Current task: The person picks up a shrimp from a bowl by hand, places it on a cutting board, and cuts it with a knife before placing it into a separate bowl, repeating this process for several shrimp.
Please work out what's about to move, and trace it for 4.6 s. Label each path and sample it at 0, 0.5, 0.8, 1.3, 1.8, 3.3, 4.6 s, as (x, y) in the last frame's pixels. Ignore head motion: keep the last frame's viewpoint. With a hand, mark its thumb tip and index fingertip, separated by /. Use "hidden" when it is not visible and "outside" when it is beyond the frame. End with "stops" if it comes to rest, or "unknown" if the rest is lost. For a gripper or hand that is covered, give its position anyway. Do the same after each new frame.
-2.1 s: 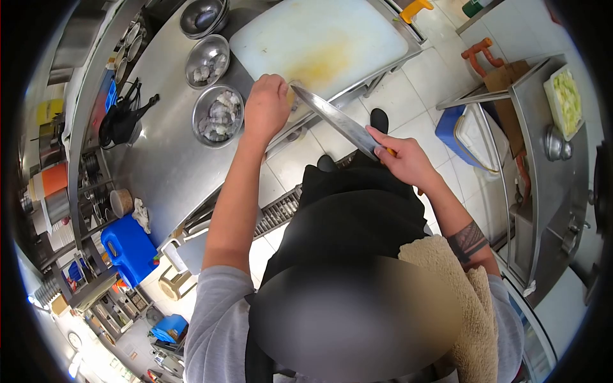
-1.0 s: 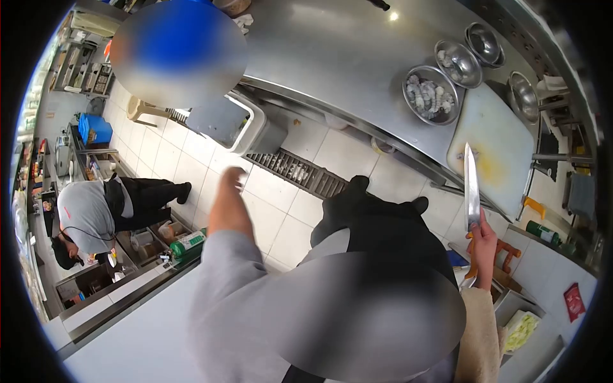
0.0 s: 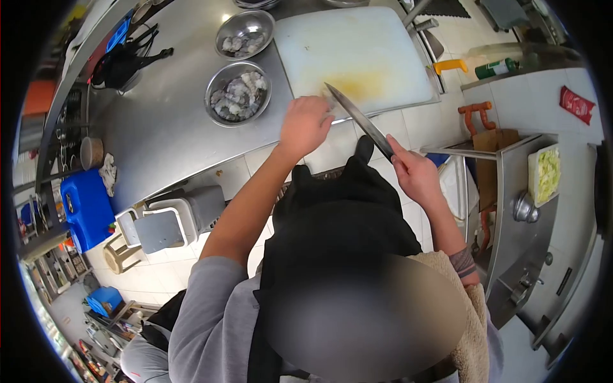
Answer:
large knife with orange handle: (372, 131) (370, 132) (354, 123) (366, 124) (357, 106) (370, 125) (381, 162)
raw gray shrimp: (328, 97) (324, 95) (323, 94) (319, 90) (236, 23) hidden hidden
left hand: (329, 115)/(329, 105) (320, 104)/(323, 97) (320, 105)/(322, 96) (324, 94)/(316, 79) (243, 25)/(232, 16) (326, 94)/(330, 87) (326, 89)/(323, 91)
right hand: (396, 156)/(389, 133) (397, 154)/(384, 130) (379, 150)/(366, 127) (377, 141)/(374, 120) (369, 125)/(365, 100) (381, 132)/(375, 114) (397, 180)/(393, 159)

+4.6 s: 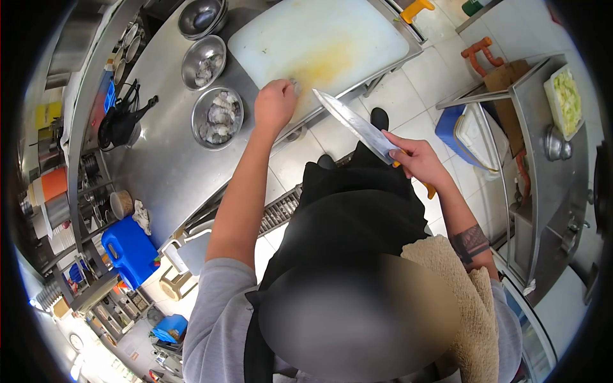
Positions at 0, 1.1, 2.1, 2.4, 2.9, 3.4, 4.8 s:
large knife with orange handle: (370, 137) (346, 113) (313, 101) (333, 101) (352, 118) (349, 112) (368, 139)
raw gray shrimp: (292, 84) (293, 85) (219, 55) hidden hidden hidden hidden
raw gray shrimp: hidden hidden hidden hidden (224, 103) (294, 87) (293, 86)
left hand: (290, 85)/(290, 86) (292, 92)/(291, 87) (228, 54)/(219, 44) (220, 100)/(209, 95) (224, 107)/(219, 108) (290, 91)/(283, 81) (292, 88)/(290, 88)
right hand: (393, 152)/(383, 131) (377, 129)/(358, 108) (326, 110)/(314, 85) (346, 114)/(338, 88) (363, 132)/(357, 106) (359, 123)/(354, 102) (388, 153)/(377, 130)

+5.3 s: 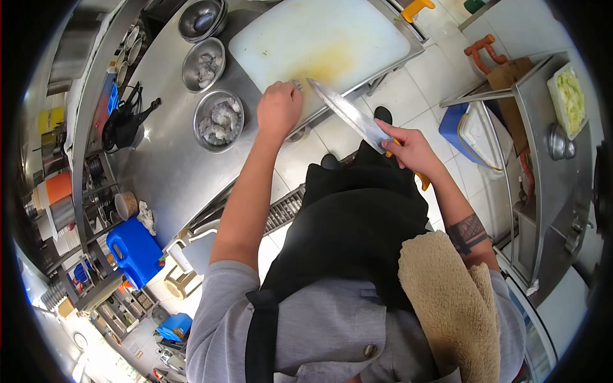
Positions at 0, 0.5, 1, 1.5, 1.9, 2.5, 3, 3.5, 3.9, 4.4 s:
large knife with orange handle: (367, 128) (356, 134) (356, 133) (364, 125) (370, 118) (349, 110) (340, 99) (339, 105) (300, 83) (342, 118)
raw gray shrimp: (297, 87) (292, 90) (291, 95) (291, 95) (291, 95) (292, 93) (291, 87) (291, 81) (193, 54) hidden
left hand: (297, 89)/(293, 88) (287, 89)/(285, 93) (271, 87)/(269, 87) (133, 306)/(132, 302) (251, 249)/(255, 249) (288, 101)/(280, 94) (287, 99)/(286, 93) (288, 86)/(279, 75) (192, 56)/(185, 53) (216, 114)/(209, 107)
right hand: (386, 141)/(375, 119) (380, 147)/(368, 124) (382, 145)/(369, 122) (381, 140)/(370, 118) (385, 129)/(375, 109) (382, 126)/(362, 106) (370, 107)/(346, 94) (351, 117)/(343, 95) (313, 97)/(298, 71) (357, 132)/(346, 106)

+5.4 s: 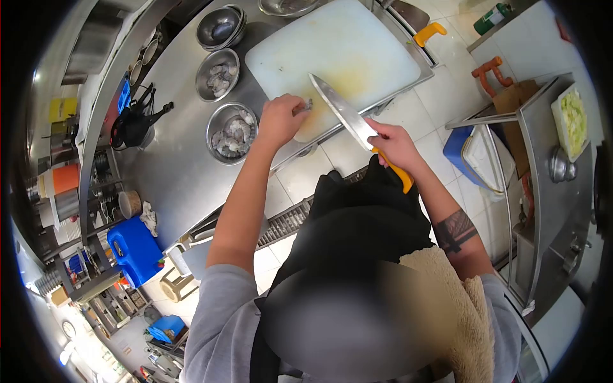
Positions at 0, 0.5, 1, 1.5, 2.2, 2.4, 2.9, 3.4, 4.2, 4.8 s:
large knife with orange handle: (359, 128) (358, 150) (362, 180) (377, 172) (370, 159) (368, 159) (365, 158) (366, 157) (359, 150) (365, 152)
left hand: (305, 112)/(301, 107) (304, 114)/(304, 107) (301, 121)/(302, 109) (307, 107)/(305, 106) (303, 107)/(301, 108) (301, 107)/(298, 109) (302, 109)/(298, 111) (283, 105)/(281, 102) (164, 289)/(162, 286) (296, 200)/(296, 199)
right hand: (370, 138)/(363, 119) (371, 157)/(362, 139) (376, 189)/(366, 170) (395, 185)/(384, 164) (387, 171)/(377, 149) (384, 171)/(374, 150) (384, 172)/(373, 150) (387, 173)/(379, 150) (378, 165)/(365, 145) (383, 166)/(376, 144)

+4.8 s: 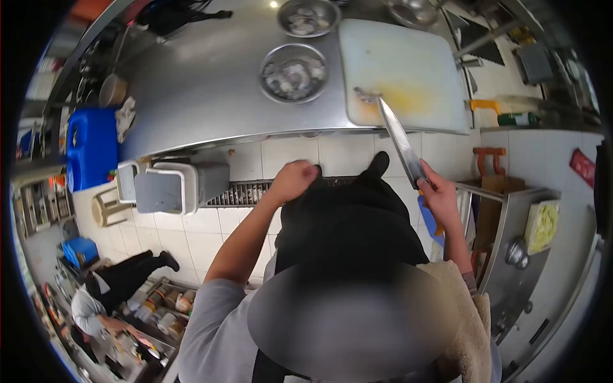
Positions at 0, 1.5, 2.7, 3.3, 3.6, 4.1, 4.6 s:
large knife with orange handle: (410, 161) (394, 127) (414, 149) (403, 124) (396, 144) (386, 181) (409, 163)
raw gray shrimp: (367, 95) (361, 63) hidden hidden hidden hidden hidden
raw gray shrimp: hidden hidden (375, 72) (373, 77) (370, 84) (372, 82) (374, 82)
left hand: (314, 172)/(312, 171) (372, 64)/(369, 51) (371, 74)/(380, 61) (375, 80)/(379, 71) (368, 84)/(373, 78) (376, 86)/(377, 78) (379, 86)/(373, 84)
right hand: (420, 180)/(421, 160) (400, 136)/(398, 115) (418, 161)/(420, 144) (409, 132)/(406, 117) (403, 155)/(400, 139) (398, 192)/(391, 175) (416, 175)/(414, 158)

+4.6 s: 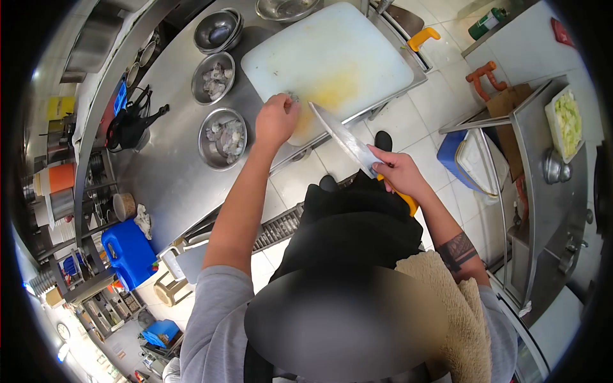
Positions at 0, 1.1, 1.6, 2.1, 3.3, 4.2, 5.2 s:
large knife with orange handle: (362, 155) (342, 153) (342, 147) (350, 145) (340, 138) (350, 130) (351, 136)
left hand: (294, 103)/(290, 103) (261, 104)/(260, 101) (161, 222)/(159, 216) (245, 262)/(247, 265) (294, 120)/(294, 112) (292, 101)/(292, 95) (294, 100)/(292, 97)
right hand: (376, 164)/(367, 147) (361, 160)/(351, 141) (362, 162)/(351, 143) (363, 157)/(353, 138) (364, 155)/(348, 134) (366, 145)/(358, 122) (367, 152)/(360, 128)

